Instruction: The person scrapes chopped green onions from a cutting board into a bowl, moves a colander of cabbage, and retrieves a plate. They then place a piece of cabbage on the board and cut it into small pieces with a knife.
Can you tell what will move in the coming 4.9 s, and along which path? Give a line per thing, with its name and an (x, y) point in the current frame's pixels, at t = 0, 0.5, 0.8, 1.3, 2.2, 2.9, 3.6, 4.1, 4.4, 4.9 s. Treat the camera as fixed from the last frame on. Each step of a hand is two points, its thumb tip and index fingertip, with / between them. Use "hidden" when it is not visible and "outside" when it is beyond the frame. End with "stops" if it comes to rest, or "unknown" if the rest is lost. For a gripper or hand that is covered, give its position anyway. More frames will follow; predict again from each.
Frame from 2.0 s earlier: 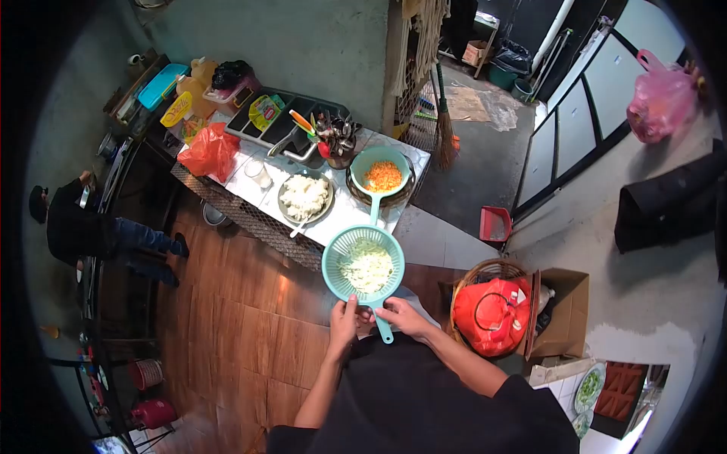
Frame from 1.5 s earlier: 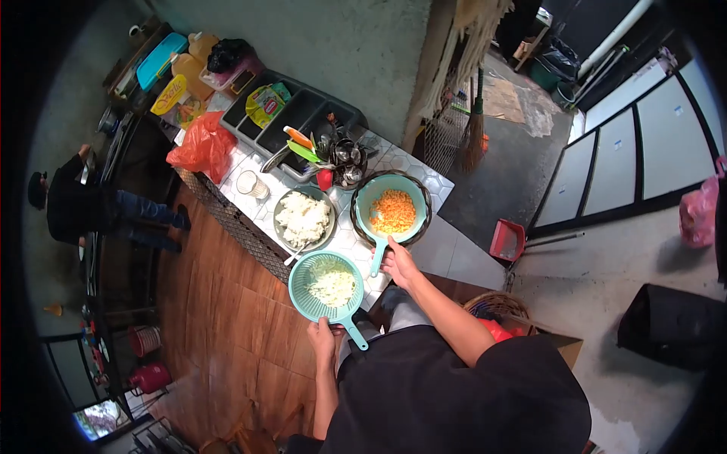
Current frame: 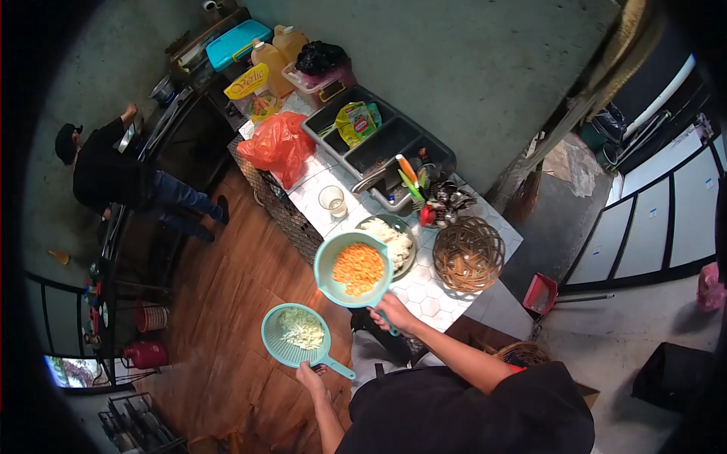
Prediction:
teal colander of shredded cabbage: (296, 335) (244, 318) (246, 306) (344, 293) (425, 302) (425, 303) (425, 303) (425, 303) hidden hidden
teal colander of diced carrots: (353, 269) (284, 189) (296, 174) (299, 175) (299, 175) (299, 175) hidden hidden hidden hidden
left hand: (303, 360)/(312, 358) (252, 344)/(261, 343) (252, 332)/(261, 333) (326, 309)/(333, 315) (385, 335)/(388, 336) (392, 359)/(392, 358) outside outside outside outside
right hand: (372, 305)/(370, 308) (284, 217)/(282, 218) (292, 226)/(306, 217) (344, 338)/(341, 333) (410, 334)/(408, 333) (411, 369)/(405, 366) outside outside outside outside

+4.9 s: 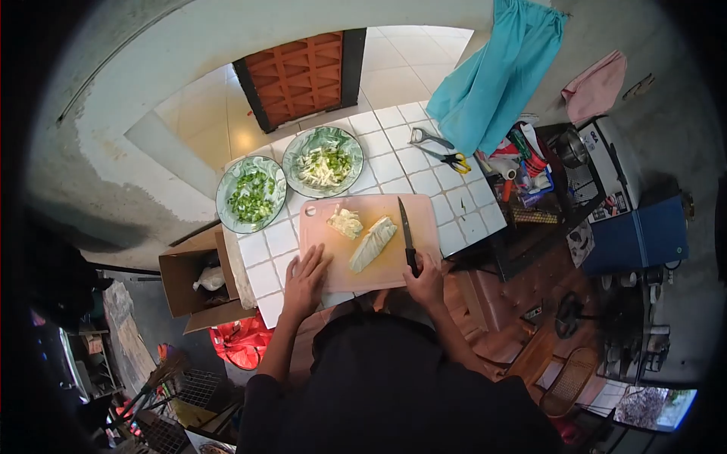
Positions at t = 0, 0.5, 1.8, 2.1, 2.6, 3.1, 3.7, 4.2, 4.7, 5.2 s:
black-handled kitchen knife: (408, 237) (396, 237) (406, 263) (405, 263) (400, 257) (405, 266) (413, 271) (397, 236) (395, 227) (399, 237)
long cabbage wedge: (373, 244) (359, 241) (394, 231) stops
left hand: (324, 276)/(329, 258) (344, 259)/(341, 243) (391, 242)/(386, 227) stops
right hand: (409, 267)/(419, 252) (408, 259)/(408, 259) (419, 281)/(421, 286) (415, 283)/(419, 293) (411, 280)/(414, 291) (418, 296)/(419, 307) (426, 299)/(424, 313) (406, 263)/(403, 275) (403, 251)/(400, 265) (411, 258)/(410, 270)

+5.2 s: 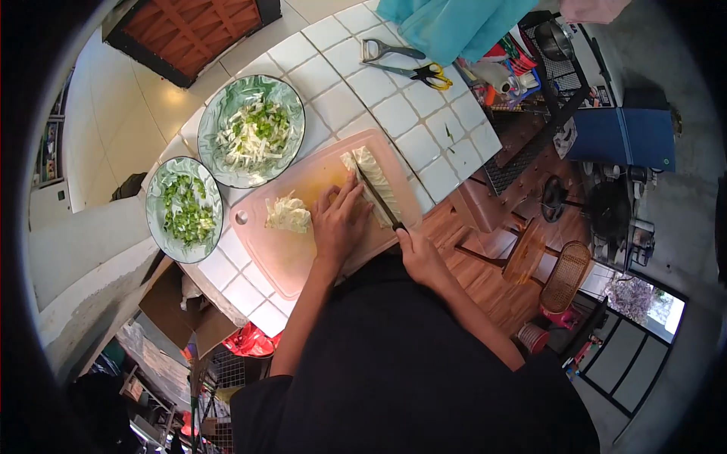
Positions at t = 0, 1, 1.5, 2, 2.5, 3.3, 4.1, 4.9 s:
black-handled kitchen knife: (377, 196) (390, 192) (378, 202) (384, 231) (376, 230) (378, 231) stops
left hand: (368, 207)/(361, 186) (360, 188)/(343, 163) (342, 232)/(340, 219) (350, 223)/(346, 218) (347, 222)/(344, 220) stops
right hand: (400, 224)/(399, 232) (408, 226)/(405, 246) (402, 232)/(405, 241) (396, 249)/(398, 246) (396, 252)/(404, 250) (395, 251)/(402, 254) (394, 250)/(404, 254) (400, 259)/(409, 259)

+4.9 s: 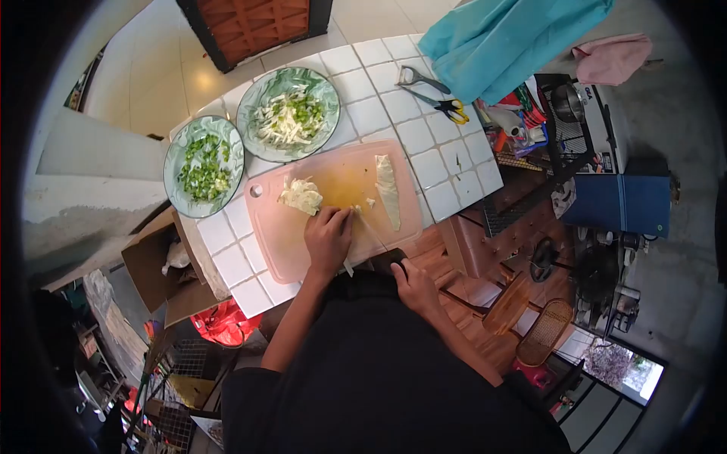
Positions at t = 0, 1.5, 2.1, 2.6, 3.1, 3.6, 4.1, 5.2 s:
left hand: (349, 215)/(348, 211) (518, 381)/(515, 380) (548, 397)/(547, 397) (558, 394)/(556, 392) (589, 367)/(587, 366) (595, 365)/(594, 363) (610, 321)/(608, 322) (612, 296)/(610, 297)
right hand: (395, 264)/(402, 269) (510, 381)/(505, 376) (541, 399)/(540, 394) (561, 396)/(560, 393) (584, 372)/(582, 369) (595, 365)/(595, 362) (609, 335)/(607, 333) (610, 318)/(608, 317)

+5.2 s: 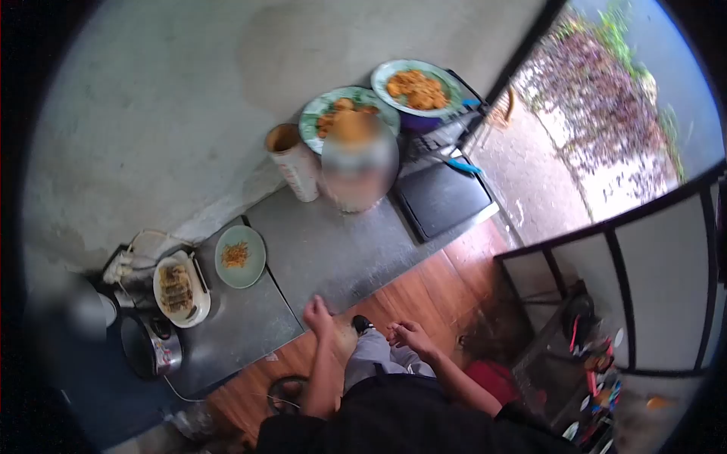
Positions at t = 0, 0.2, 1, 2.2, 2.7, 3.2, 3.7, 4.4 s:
green marbled enamel plate: hidden hidden (386, 212) (392, 256) (395, 382) outside outside outside
left hand: (316, 295)/(320, 306) (394, 323)/(395, 329) (367, 234)/(367, 222) (381, 275)/(378, 270) (407, 407)/(409, 401) outside outside outside
right hand: (393, 323)/(387, 328) (398, 326)/(394, 332) (401, 309)/(396, 309) (411, 315)/(403, 314) (420, 379)/(412, 371) (395, 450)/(375, 450) outside outside

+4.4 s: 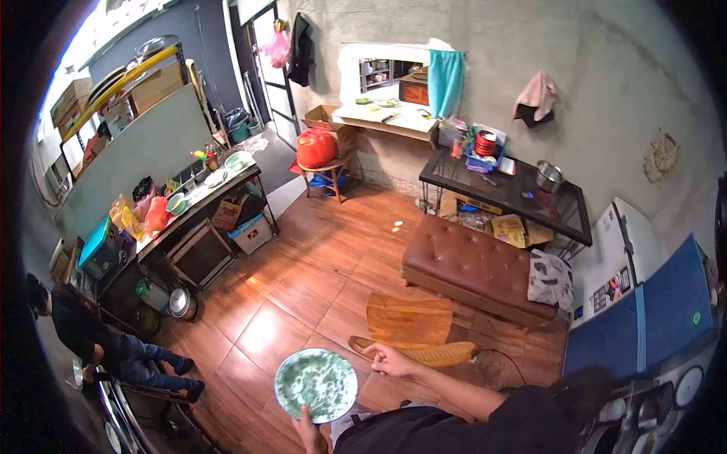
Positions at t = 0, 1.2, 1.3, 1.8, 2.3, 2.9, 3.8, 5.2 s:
green marbled enamel plate: (316, 385) (340, 183) (349, 170) (394, 139) (413, 126) stops
left hand: (301, 405)/(295, 402) (315, 186)/(322, 195) (316, 176)/(323, 184) (328, 146)/(330, 150) (368, 112)/(368, 111) (372, 117)/(376, 114) stops
right hand: (369, 363)/(364, 356) (356, 189)/(355, 191) (362, 177)/(361, 180) (400, 146)/(401, 150) (416, 133)/(417, 137) (391, 121)/(395, 121) (376, 122)/(378, 124) (374, 120)/(375, 125)

